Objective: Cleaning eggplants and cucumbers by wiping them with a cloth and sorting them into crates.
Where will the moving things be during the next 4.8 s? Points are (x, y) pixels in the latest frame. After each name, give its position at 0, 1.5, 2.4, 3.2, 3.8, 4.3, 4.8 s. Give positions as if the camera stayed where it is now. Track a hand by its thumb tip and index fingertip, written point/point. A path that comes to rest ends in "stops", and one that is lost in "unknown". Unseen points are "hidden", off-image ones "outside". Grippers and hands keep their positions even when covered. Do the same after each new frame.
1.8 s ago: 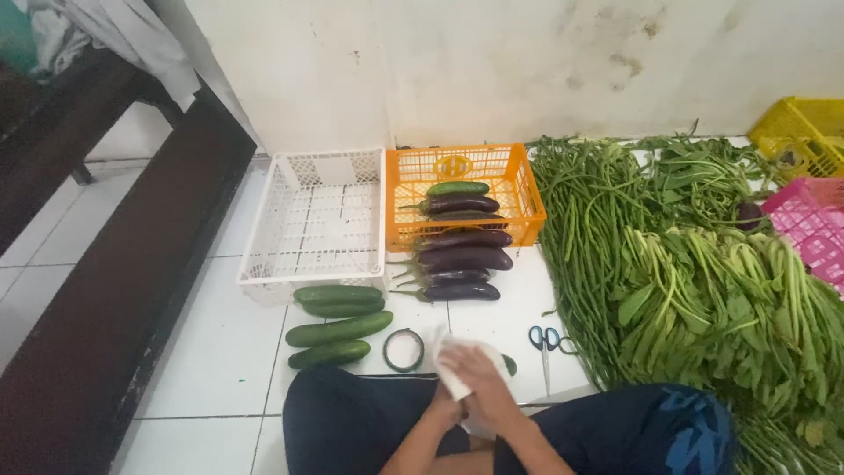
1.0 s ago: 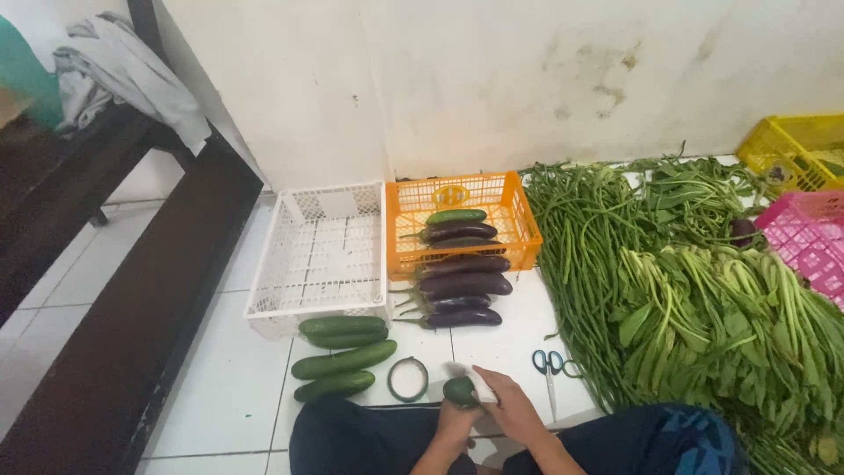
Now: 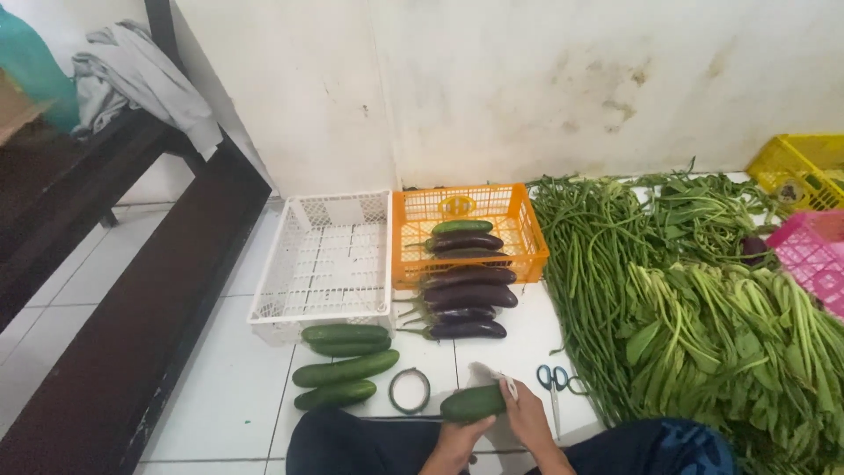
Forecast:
white wiping cloth: (501, 381) (467, 411) (482, 395) (472, 409) (464, 409) (480, 389) (462, 403)
left hand: (487, 421)/(479, 402) (481, 421)/(477, 403) (482, 413)/(482, 407) (483, 419)/(481, 405) (460, 424)/(465, 404) (484, 423)/(482, 414) (482, 424)/(478, 411)
right hand: (503, 383)/(503, 385) (461, 429)/(447, 405) (484, 415)/(478, 378) (466, 417)/(452, 392) (448, 434)/(433, 408) (482, 397)/(479, 383) (456, 429)/(443, 404)

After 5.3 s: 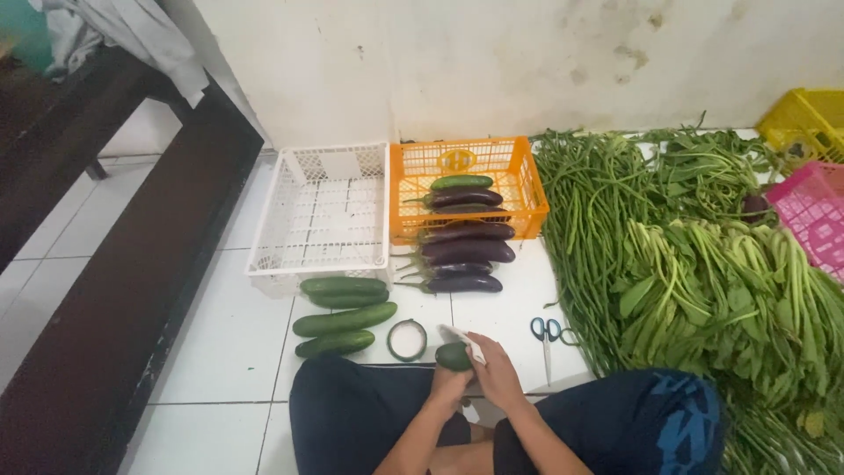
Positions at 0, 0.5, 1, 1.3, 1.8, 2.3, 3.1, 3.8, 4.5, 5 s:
white wiping cloth: (468, 344) (470, 345) (467, 347) (465, 345) (467, 347) (472, 337) (473, 337) (475, 341) (486, 326) (460, 349)
right hand: (468, 353)/(466, 336) (470, 355)/(466, 337) (464, 355)/(464, 340) (457, 365)/(461, 334) (463, 356)/(461, 337) (477, 343)/(471, 337) (477, 344)/(475, 337) (476, 347)/(468, 326) (489, 329)/(487, 315) (456, 356)/(446, 339)

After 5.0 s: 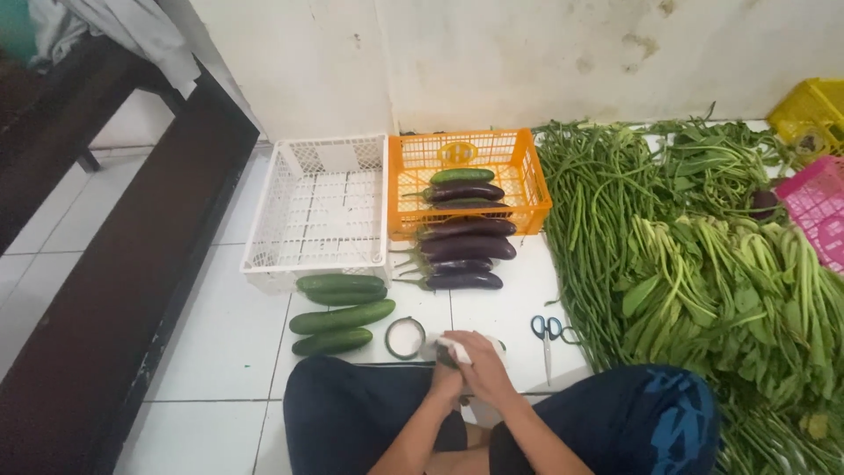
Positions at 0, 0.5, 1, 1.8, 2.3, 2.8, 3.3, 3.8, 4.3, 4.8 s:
dark green cucumber: (458, 354) (460, 351) (464, 354) (457, 351) (457, 342) (463, 338) (477, 352) (464, 349) (450, 346) (472, 354)
white wiping cloth: (458, 347) (459, 346) (463, 350) (471, 343) (485, 329) (463, 334) (464, 351) (470, 340) (471, 338) (458, 361)
right hand: (454, 354)/(444, 337) (456, 351)/(450, 336) (461, 361)/(453, 340) (469, 350)/(466, 338) (485, 335)/(484, 323) (463, 349)/(449, 326) (449, 371)/(433, 350) (459, 348)/(453, 326) (472, 351)/(467, 322) (449, 390)/(427, 361)

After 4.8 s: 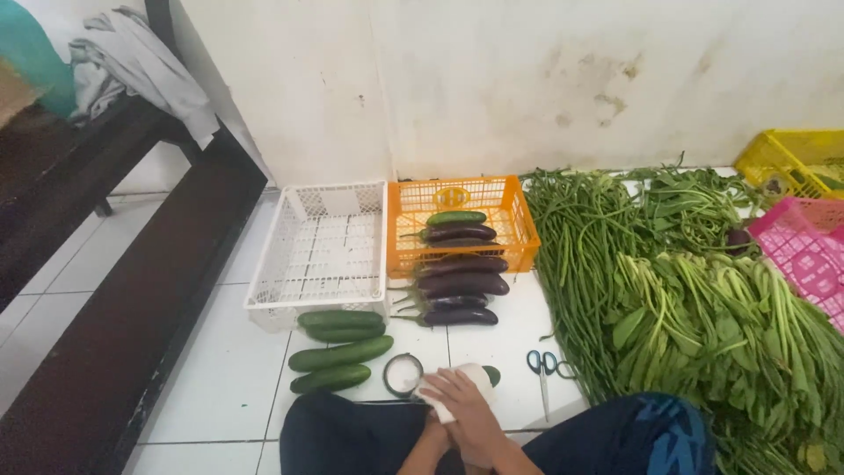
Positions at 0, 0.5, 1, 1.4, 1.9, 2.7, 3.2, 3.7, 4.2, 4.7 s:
dark green cucumber: (467, 387) (465, 380) (452, 383) (450, 388) (469, 390) (452, 384) (450, 380) (452, 382) (460, 381) (471, 383)
white wiping cloth: (452, 391) (447, 376) (464, 374) (461, 382) (463, 382) (467, 370) (466, 370) (467, 375) (465, 380) (458, 384)
left hand: (466, 395)/(462, 383) (467, 394)/(465, 381) (472, 428)/(467, 412) (470, 394)/(469, 381) (471, 398)/(470, 386) (471, 392)/(469, 376) (469, 391)/(467, 378) (468, 393)/(467, 380) (464, 394)/(462, 376) (464, 385)/(459, 367)
right hand: (444, 421)/(422, 391) (439, 413)/(419, 382) (461, 384)/(449, 364) (454, 378)/(444, 375) (455, 378)/(443, 375) (463, 379)/(456, 354) (464, 384)/(460, 354) (459, 390)/(457, 356) (461, 404)/(446, 362) (454, 412)/(435, 373)

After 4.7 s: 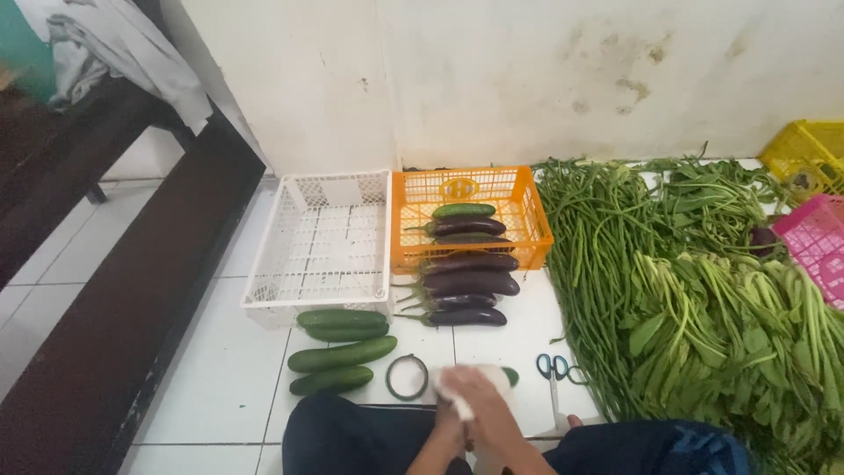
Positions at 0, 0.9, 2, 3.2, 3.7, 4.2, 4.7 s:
dark green cucumber: (477, 385) (461, 373) (477, 391) (480, 394) (478, 392) (463, 390) (474, 387)
white wiping cloth: (466, 389) (496, 356) (469, 396) (451, 397) (462, 385) (469, 383) (476, 381)
left hand: (470, 388)/(466, 368) (471, 394)/(466, 363) (473, 399)/(472, 381) (474, 400)/(473, 383) (470, 398)/(470, 382) (474, 398)/(471, 383) (479, 403)/(476, 389)
right hand: (460, 419)/(441, 377) (500, 360)/(496, 346) (456, 417)/(443, 383) (445, 422)/(429, 396) (453, 411)/(440, 386) (461, 403)/(455, 381) (466, 387)/(456, 374)

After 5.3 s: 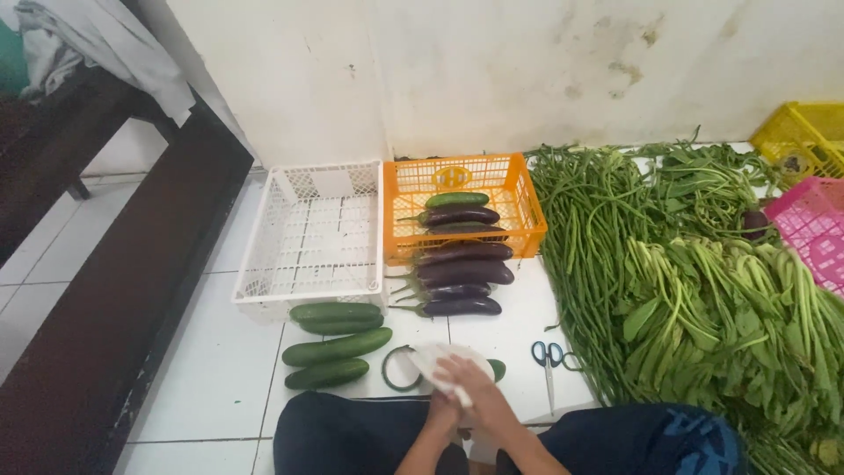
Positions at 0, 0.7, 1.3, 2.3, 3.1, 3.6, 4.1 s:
dark green cucumber: (470, 376) (459, 374) (459, 372) (479, 389) (456, 380) (471, 391) (484, 394)
white wiping cloth: (448, 368) (479, 360) (482, 363) (463, 394) (476, 361) (460, 389) (462, 392)
left hand: (475, 394)/(466, 374) (472, 392)/(471, 376) (474, 392)/(475, 380) (470, 398)/(472, 379) (470, 398)/(470, 382) (466, 406)/(471, 399) (467, 403)/(471, 394)
right hand: (450, 396)/(432, 374) (482, 359)/(477, 360) (483, 361)/(482, 369) (446, 405)/(435, 389) (479, 364)/(475, 357) (453, 387)/(443, 375) (444, 414)/(433, 395)

